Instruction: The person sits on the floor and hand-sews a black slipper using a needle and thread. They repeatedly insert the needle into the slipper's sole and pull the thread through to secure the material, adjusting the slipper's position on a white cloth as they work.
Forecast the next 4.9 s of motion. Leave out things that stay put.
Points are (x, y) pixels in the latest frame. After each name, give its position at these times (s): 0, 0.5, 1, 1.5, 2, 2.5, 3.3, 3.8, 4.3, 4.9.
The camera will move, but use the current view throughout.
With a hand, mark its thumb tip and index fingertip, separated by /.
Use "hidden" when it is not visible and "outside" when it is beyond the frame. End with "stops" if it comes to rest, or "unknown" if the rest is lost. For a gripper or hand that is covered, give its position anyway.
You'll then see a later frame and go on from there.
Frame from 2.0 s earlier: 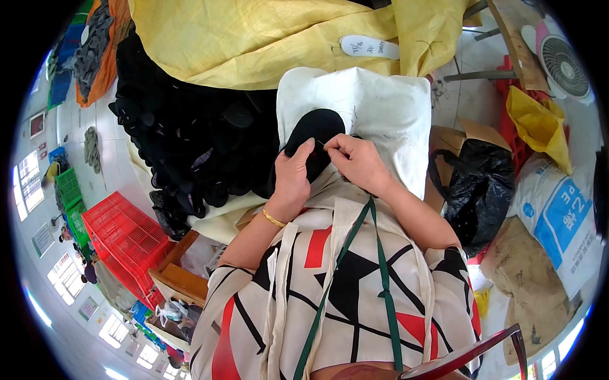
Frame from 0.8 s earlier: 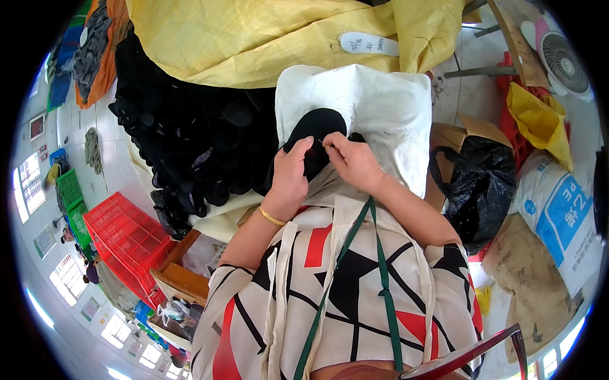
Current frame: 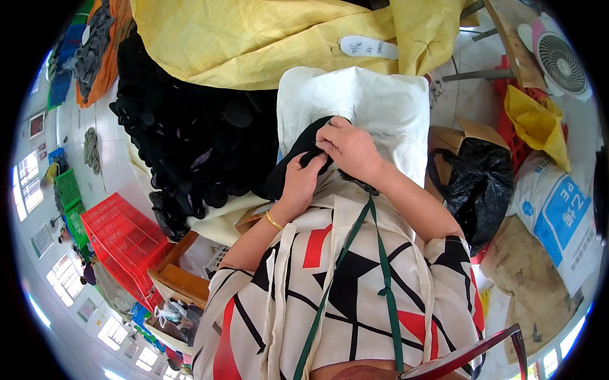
black slipper: (301, 155) (327, 121) (360, 156) (352, 152) (354, 151) (351, 151) stops
sewing needle with black thread: (318, 144) (434, 128) (463, 162) (482, 176) (424, 173) (357, 171) (359, 170) (361, 172) (358, 166) (350, 162)
left hand: (323, 153)/(329, 153) (339, 124)/(330, 117) (368, 159)/(359, 151) (347, 173)/(338, 160) (347, 162)/(347, 164) (347, 161)/(348, 164) (351, 166)/(352, 164) (357, 173)/(357, 169) (358, 175)/(358, 171) (350, 174)/(350, 174)
right hand: (322, 141)/(324, 138) (453, 115)/(451, 124) (482, 163)/(479, 167) (498, 176)/(496, 177) (436, 166)/(432, 163) (365, 180)/(362, 174) (363, 179)/(362, 179) (364, 177)/(363, 179) (360, 169)/(363, 160) (354, 160)/(359, 159)

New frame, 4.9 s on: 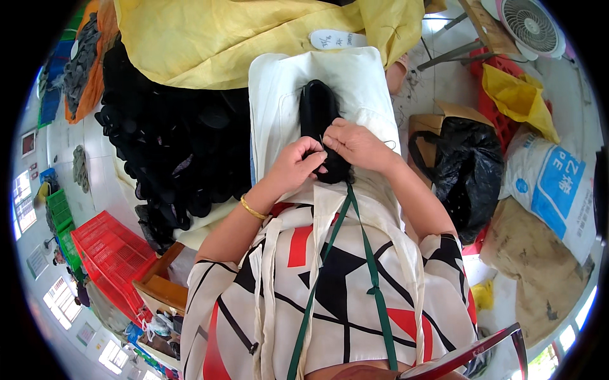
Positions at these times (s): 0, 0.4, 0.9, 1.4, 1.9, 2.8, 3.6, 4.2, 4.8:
black slipper: (321, 128) (307, 135) (310, 137) (316, 136) (314, 135) (312, 133) (310, 134) (308, 134) (310, 124)
sewing needle with black thread: (323, 142) (316, 138) (340, 131) (481, 158) (418, 134) (319, 164) (315, 164) (307, 162) (299, 160)
left hand: (324, 153)/(324, 155) (304, 156)/(304, 154) (310, 165)/(310, 160) (311, 176)/(312, 168) (307, 176)/(310, 168) stops
right hand: (326, 138)/(333, 139) (320, 137)/(320, 140) (344, 117)/(341, 129) (515, 151)/(510, 156) (426, 128)/(421, 125) (330, 168)/(325, 162) (326, 164)/(322, 162) (312, 160)/(319, 152) (305, 160)/(308, 156)

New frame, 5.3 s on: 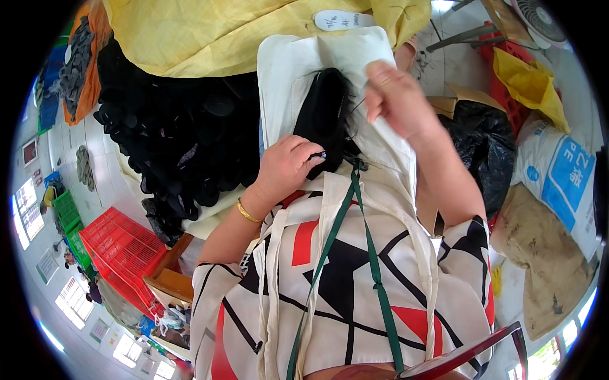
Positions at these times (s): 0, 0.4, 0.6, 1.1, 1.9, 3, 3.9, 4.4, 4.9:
black slipper: (322, 121) (322, 121) (322, 121) (322, 120) (321, 119) (324, 97) (321, 120) (318, 120) (315, 123)
sewing needle with black thread: (366, 87) (434, 60) (336, 118) (324, 154) (322, 153) (288, 124) (355, 99) (321, 127) (320, 102)
right hand: (372, 65)/(369, 81) (462, 49)/(457, 39) (345, 124)/(341, 122) (338, 158)/(336, 156) (333, 160)/(336, 154) (292, 129)/(300, 128) (368, 104)/(362, 95) (341, 146)/(343, 142) (321, 112)/(332, 117)

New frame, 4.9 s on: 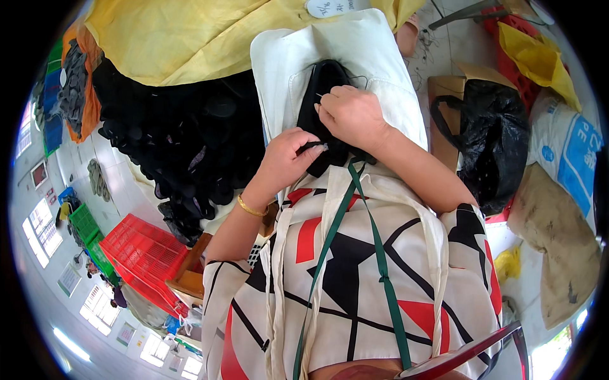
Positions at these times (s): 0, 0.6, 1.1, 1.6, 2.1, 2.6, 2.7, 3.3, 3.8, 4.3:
black slipper: (317, 119) (290, 106) (299, 111) (295, 108) (295, 107) (297, 105) (298, 106) (305, 106) (303, 109) (297, 109)
sewing needle with black thread: (320, 96) (398, 72) (400, 87) (281, 63) (282, 74) (307, 63) (313, 73) (314, 37) (329, 88) (391, 104)
left hand: (320, 149)/(316, 143) (256, 133)/(246, 122) (269, 58)/(255, 63) (271, 84)/(271, 92) (279, 77)/(279, 86) (275, 78)/(274, 86) (279, 79)/(275, 87) (281, 70)/(277, 86) (276, 74)/(271, 87) (269, 83)/(263, 78)
right hand: (321, 107)/(334, 111) (406, 73)/(409, 73) (405, 88)/(407, 84) (297, 88)/(293, 78) (296, 89)/(289, 80) (312, 78)/(311, 63) (311, 92)/(318, 76) (319, 24)/(319, 40) (340, 79)/(349, 97) (395, 110)/(398, 115)

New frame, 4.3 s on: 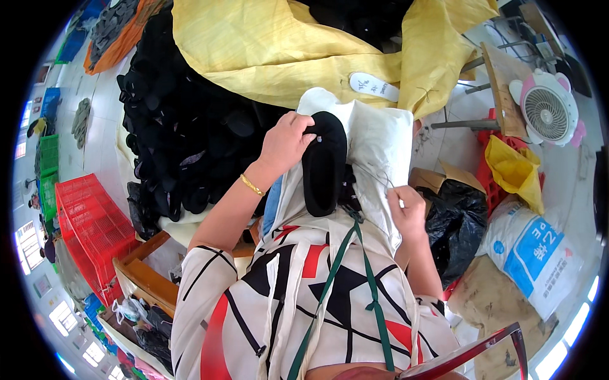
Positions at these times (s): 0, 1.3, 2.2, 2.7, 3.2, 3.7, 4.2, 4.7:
sewing needle with black thread: (391, 185) (321, 147) (317, 146) (319, 146) (319, 145) (319, 145) (317, 137) (346, 124)
left hand: (311, 133)/(309, 127) (311, 138)/(304, 138) (310, 137)/(304, 141) (309, 138)/(306, 142) stops
right hand: (393, 190)/(393, 194) (326, 157)/(326, 157) (318, 156)/(322, 150) (322, 158)/(324, 153) (321, 157)/(324, 153) (322, 158)/(323, 152) (322, 142)/(325, 138) (358, 111)/(349, 119)

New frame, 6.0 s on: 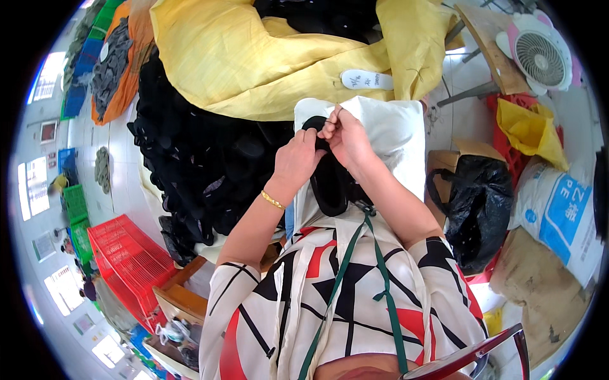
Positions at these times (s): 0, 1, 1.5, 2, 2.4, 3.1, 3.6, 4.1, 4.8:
black slipper: (327, 169) (347, 193) (348, 195) (345, 196) (345, 197) (349, 193) stops
sewing needle with black thread: (335, 110) (395, 165) (410, 149) (361, 171) (364, 162) (449, 159) (492, 170) (392, 162) (387, 168)
left hand: (318, 153)/(315, 135) (359, 165)/(350, 169) (357, 182)/(349, 183) (354, 174)/(351, 173) (353, 175)/(352, 176) (358, 174)/(344, 174) (360, 171)/(356, 156) (355, 162)/(353, 156) (360, 171)/(356, 174)
right hand: (337, 109)/(335, 119) (388, 166)/(390, 163) (411, 161)/(411, 157) (369, 174)/(370, 172) (371, 159)/(371, 160) (463, 156)/(460, 163) (499, 166)/(497, 171) (399, 169)/(396, 162) (389, 174)/(385, 169)

